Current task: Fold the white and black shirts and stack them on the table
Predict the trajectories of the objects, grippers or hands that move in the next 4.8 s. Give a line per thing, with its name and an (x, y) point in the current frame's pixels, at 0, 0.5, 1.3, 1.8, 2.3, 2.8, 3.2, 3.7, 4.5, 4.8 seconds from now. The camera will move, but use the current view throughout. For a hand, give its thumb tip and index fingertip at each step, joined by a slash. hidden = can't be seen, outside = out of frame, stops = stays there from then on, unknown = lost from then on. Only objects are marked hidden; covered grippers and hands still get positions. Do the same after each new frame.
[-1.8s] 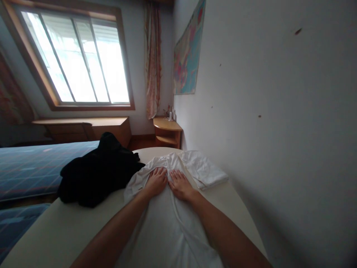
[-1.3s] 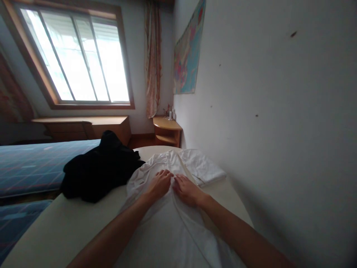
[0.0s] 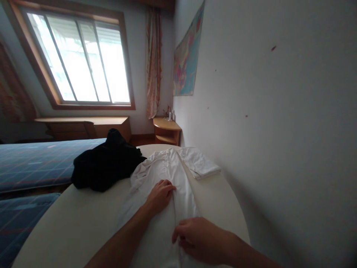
white T-shirt: (168, 199) (167, 198) (167, 196) (164, 200) (165, 205) (165, 207) (162, 204) (158, 201) stops
left hand: (171, 190)/(178, 189) (169, 188)/(174, 189) (175, 199)/(178, 188) outside/(204, 265) unknown
right hand: (184, 247)/(174, 247) (180, 238)/(176, 238) (178, 238)/(169, 219) (178, 197)/(175, 185) (177, 187)/(176, 179) (178, 192)/(178, 183) (168, 177)/(169, 174) (156, 167)/(157, 165) (152, 163)/(153, 158) (146, 167)/(146, 162)

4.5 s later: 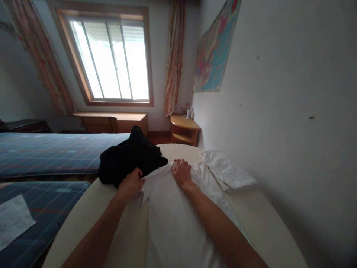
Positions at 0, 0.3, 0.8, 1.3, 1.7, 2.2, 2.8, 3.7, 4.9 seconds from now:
left hand: (143, 180)/(142, 177) (138, 183)/(140, 181) (144, 184)/(142, 183) (137, 179)/(138, 173) (133, 180)/(136, 184) (141, 170)/(142, 169) (131, 176)/(134, 174) (137, 169)/(141, 168) (153, 198)/(154, 190)
right hand: (174, 166)/(175, 161) (167, 169)/(167, 164) (160, 169)/(159, 169) (162, 162)/(161, 163) (158, 170)/(156, 165) (158, 173)/(155, 167) (159, 166)/(157, 168) (150, 187)/(154, 177) (177, 179)/(174, 172)

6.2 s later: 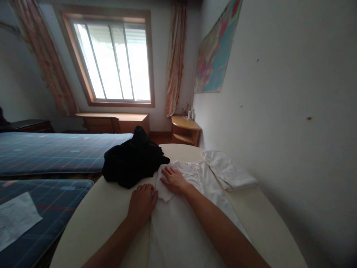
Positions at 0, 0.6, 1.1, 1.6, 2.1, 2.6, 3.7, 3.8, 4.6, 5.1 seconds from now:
left hand: (155, 192)/(154, 192) (157, 192)/(157, 192) (159, 193)/(165, 191) (159, 193)/(165, 193) (161, 193)/(165, 187) (167, 198)/(172, 191) (153, 205)/(164, 193) (153, 205)/(163, 194) (158, 196)/(163, 194) (163, 197)/(170, 189)
right hand: (160, 178)/(161, 169) (168, 181)/(171, 171) (169, 167)/(169, 164) (162, 168)/(159, 169) (173, 159)/(171, 156) (170, 169)/(165, 164) (185, 167)/(189, 162) (186, 169)/(189, 163) (158, 174)/(164, 163) (172, 165)/(168, 159)

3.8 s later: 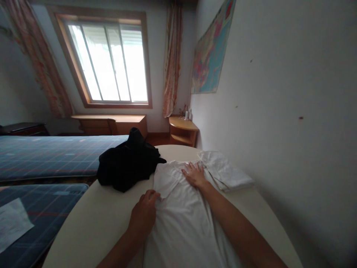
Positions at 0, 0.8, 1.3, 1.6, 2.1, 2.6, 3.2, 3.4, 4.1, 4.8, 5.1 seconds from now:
white T-shirt: (181, 208) (181, 210) (184, 209) (191, 210) (193, 209) (191, 206) (190, 202) (191, 200) (193, 204) (189, 201) (189, 201)
left hand: (148, 207)/(159, 196) (154, 199)/(159, 197) (158, 200)/(166, 191) (176, 211)/(183, 206) (183, 223)/(188, 204) (177, 212)/(179, 200) (161, 223)/(164, 216) (157, 220)/(163, 214) (177, 233)/(181, 226) (175, 250)/(182, 237) (176, 251)/(184, 241)
right hand: (182, 170)/(186, 164) (154, 176)/(161, 164) (168, 167)/(164, 160) (172, 167)/(171, 162) (182, 174)/(181, 168) (174, 177)/(177, 167) (178, 177)/(180, 171) (172, 222)/(171, 211) (185, 239)/(180, 233) (179, 176)/(181, 178) (178, 172)/(179, 173)

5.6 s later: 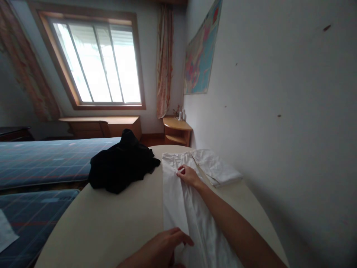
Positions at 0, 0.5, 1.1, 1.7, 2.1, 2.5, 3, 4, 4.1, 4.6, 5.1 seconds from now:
left hand: outside/(192, 248) (179, 259)/(194, 244) (158, 223)/(160, 217) (157, 245)/(154, 230) (142, 254)/(146, 234) (157, 247)/(152, 233) (177, 248)/(186, 247) outside/(186, 259) outside/(187, 260) outside outside
right hand: (177, 174)/(178, 171) (173, 183)/(173, 174) (169, 169)/(171, 162) (176, 217)/(173, 206) outside outside (190, 221)/(182, 223) outside outside outside outside/(216, 267)

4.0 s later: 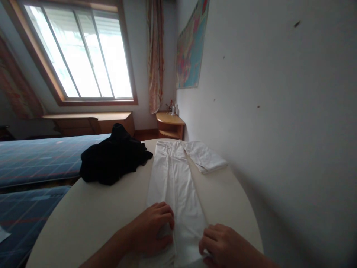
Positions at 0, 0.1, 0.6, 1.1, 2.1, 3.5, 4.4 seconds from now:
left hand: (166, 241)/(174, 232) (167, 242)/(175, 232) (168, 243)/(175, 243) (171, 248)/(181, 246) (173, 254)/(176, 255) (184, 264)/(186, 263) (175, 247)/(187, 218)
right hand: (210, 256)/(204, 256) (211, 254)/(207, 259) (209, 250)/(199, 248) (199, 236)/(199, 235) (185, 191)/(185, 191) (173, 188)/(174, 189) (170, 166)/(173, 169)

